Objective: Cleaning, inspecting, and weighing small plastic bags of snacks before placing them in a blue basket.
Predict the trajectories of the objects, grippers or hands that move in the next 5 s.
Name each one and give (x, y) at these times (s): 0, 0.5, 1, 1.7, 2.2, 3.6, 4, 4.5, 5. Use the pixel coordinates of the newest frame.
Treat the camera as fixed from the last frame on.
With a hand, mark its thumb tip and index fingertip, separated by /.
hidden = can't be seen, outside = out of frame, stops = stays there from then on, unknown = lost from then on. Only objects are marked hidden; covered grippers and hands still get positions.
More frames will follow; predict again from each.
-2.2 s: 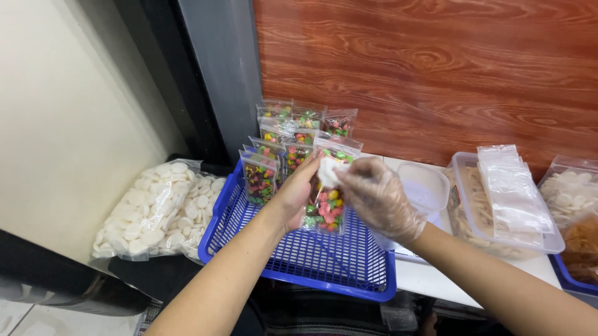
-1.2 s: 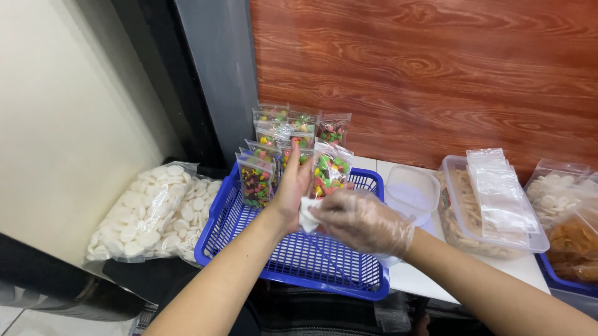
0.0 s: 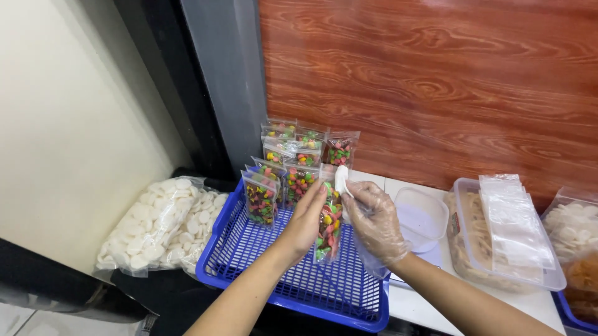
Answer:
zip bag of colorful snacks: (330, 215) (299, 225) (262, 231) (412, 179) (425, 206) (431, 225) (431, 225) (445, 184) (314, 198)
white tissue: (341, 179) (296, 248) (303, 275) (316, 279) stops
left hand: (317, 192)/(324, 180) (288, 204)/(296, 194) (269, 238)/(261, 191) (322, 266)/(325, 241) (329, 272)/(327, 249) (330, 273)/(326, 249) (326, 267)/(323, 246) (324, 266)/(322, 243) (312, 273)/(309, 249)
right hand: (343, 196)/(340, 184) (303, 262)/(291, 245) (312, 271)/(306, 264) (445, 172)/(439, 161) (437, 203)/(432, 193) (455, 221)/(449, 201) (465, 261)/(436, 210) (484, 184)/(469, 171) (332, 185)/(327, 179)

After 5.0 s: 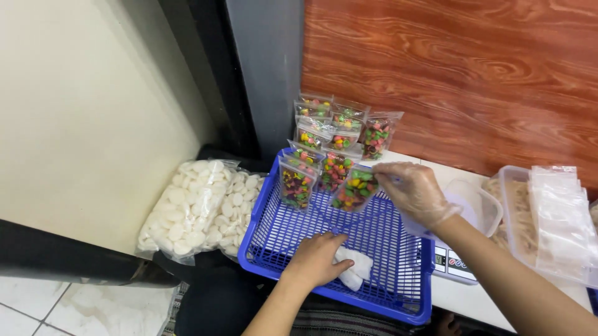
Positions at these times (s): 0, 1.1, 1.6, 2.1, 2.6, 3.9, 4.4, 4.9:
zip bag of colorful snacks: (356, 189) (332, 185) stops
zip bag of colorful snacks: (377, 135) (377, 135) (375, 135) (381, 135) (414, 148) (467, 230) (534, 179) (530, 187)
left hand: (352, 263)/(347, 237) (350, 267)/(344, 236) (352, 263)/(346, 234) (356, 275)/(354, 243) (380, 256)/(363, 210) (451, 223)/(451, 217) (454, 230)/(454, 225) (473, 240)/(470, 224)
right hand: (378, 177)/(373, 170) (361, 154)/(360, 143) (387, 121)/(376, 105) (392, 116)/(391, 121) (458, 136)/(460, 129) (519, 214)/(502, 205) (595, 186)/(597, 176) (583, 190)/(587, 178)

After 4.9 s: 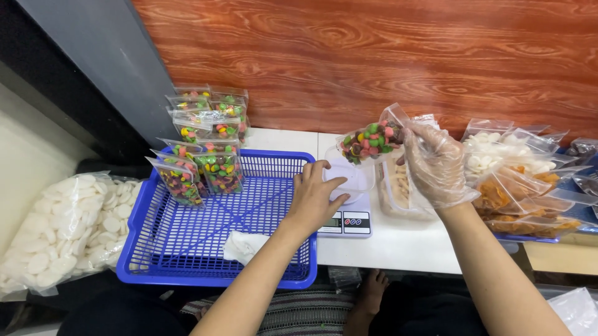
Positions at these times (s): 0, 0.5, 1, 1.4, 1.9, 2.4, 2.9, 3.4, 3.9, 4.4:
zip bag of colorful snacks: (374, 139) (367, 156) (354, 180) (350, 181) (350, 181) (350, 181) (350, 181) (350, 181) (348, 175) (344, 169)
left hand: (345, 197)/(343, 183) (268, 223)/(267, 205) (244, 233)/(245, 215) (227, 230)/(229, 213) (97, 302)/(78, 292) (190, 320)/(194, 321) (274, 306)/(276, 312) (201, 308)/(199, 306) (193, 315)/(196, 312) (201, 310)/(203, 318)
right hand: (406, 133)/(407, 122) (388, 150)/(383, 139) (371, 189)/(367, 171) (364, 198)/(370, 168) (378, 172)/(372, 165) (364, 204)/(349, 169) (369, 200)/(349, 166) (353, 206)/(348, 165) (361, 172)/(354, 160) (362, 165)/(354, 153)

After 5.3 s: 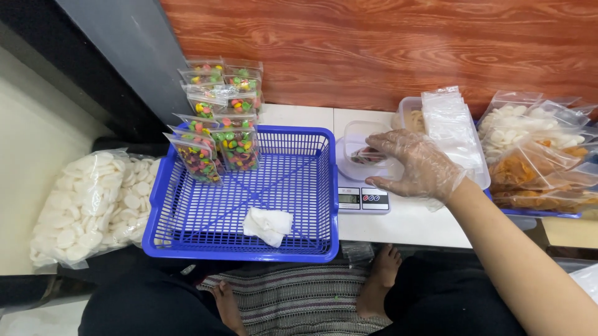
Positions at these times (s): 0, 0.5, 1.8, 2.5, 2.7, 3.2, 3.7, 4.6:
zip bag of colorful snacks: (368, 156) (371, 155) (368, 155) (309, 179) (267, 208) (208, 204) (223, 203) (250, 198)
white tissue: (268, 225) (268, 225) (268, 225) (268, 225) (268, 217) (269, 198) (269, 177) (237, 175)
left hand: (221, 282)/(227, 285) (220, 283)/(228, 283) (221, 283)/(225, 281) (299, 240)/(268, 183) (287, 224)/(279, 184) (204, 193)/(200, 179) (223, 191)/(214, 176) (224, 186)/(247, 172)
right hand: (372, 179)/(369, 140) (388, 167)/(388, 132) (381, 169)/(371, 141) (335, 168)/(325, 155) (297, 190)/(280, 175) (244, 238)/(243, 228) (275, 185)/(260, 175) (257, 191)/(229, 171)

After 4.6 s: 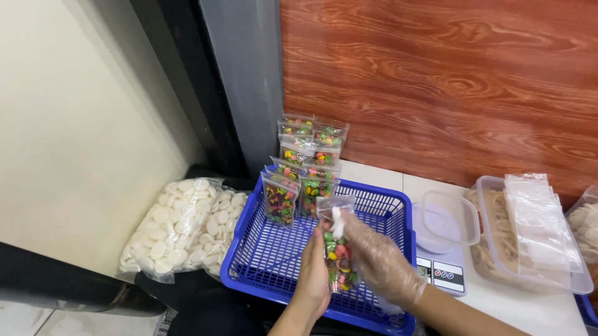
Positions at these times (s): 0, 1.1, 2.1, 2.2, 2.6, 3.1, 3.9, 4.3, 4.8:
zip bag of colorful snacks: (338, 246) (355, 257) (345, 261) (346, 260) (348, 262) (348, 277) (355, 256) (348, 252) (353, 234)
white tissue: (337, 222) hidden hidden hidden hidden hidden (352, 293) stops
left hand: (318, 230)/(336, 221) (358, 248)/(359, 233) (345, 243)/(347, 241) (344, 241)/(346, 237) (342, 242)/(349, 249) (340, 241)/(349, 257) (347, 226)/(358, 232) (339, 224)/(354, 226) (344, 232)/(357, 230)
right hand: (352, 241)/(337, 216) (354, 239)/(341, 242) (340, 270)/(348, 276) (339, 272)/(346, 276) (339, 267)/(333, 259) (342, 269)/(342, 272) (350, 241)/(364, 254) (349, 237)/(360, 249) (356, 222)/(360, 238)

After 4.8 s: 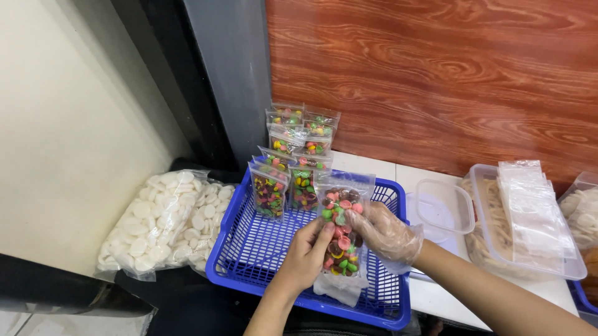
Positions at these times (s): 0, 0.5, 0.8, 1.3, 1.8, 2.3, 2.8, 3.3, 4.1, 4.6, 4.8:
zip bag of colorful snacks: (343, 227) (338, 235) (286, 195) (288, 192) (335, 210) (334, 195) (328, 213) (320, 231) (330, 233) (310, 229) (318, 239)
white tissue: (340, 289) (340, 289) (340, 289) (323, 275) (345, 199) (323, 214) (328, 205) (329, 217) (344, 187) (319, 226) (316, 218)
left hand: (334, 224)/(348, 223) (343, 232)/(350, 219) (301, 199)/(280, 182) (303, 204)/(284, 182) (324, 219)/(321, 189) (281, 206)/(319, 192) (301, 212)/(318, 188) (296, 212)/(315, 192) (353, 244)/(319, 192) (299, 207)/(295, 199) (301, 208)/(330, 208)
right hand: (347, 214)/(351, 231) (343, 218)/(349, 236) (345, 237)/(339, 241) (336, 276)/(333, 278) (353, 205)/(352, 195) (336, 231)/(320, 226) (338, 225)/(323, 215) (339, 232)/(321, 222) (359, 194)/(344, 180) (328, 236)/(316, 220) (328, 230)/(315, 213)

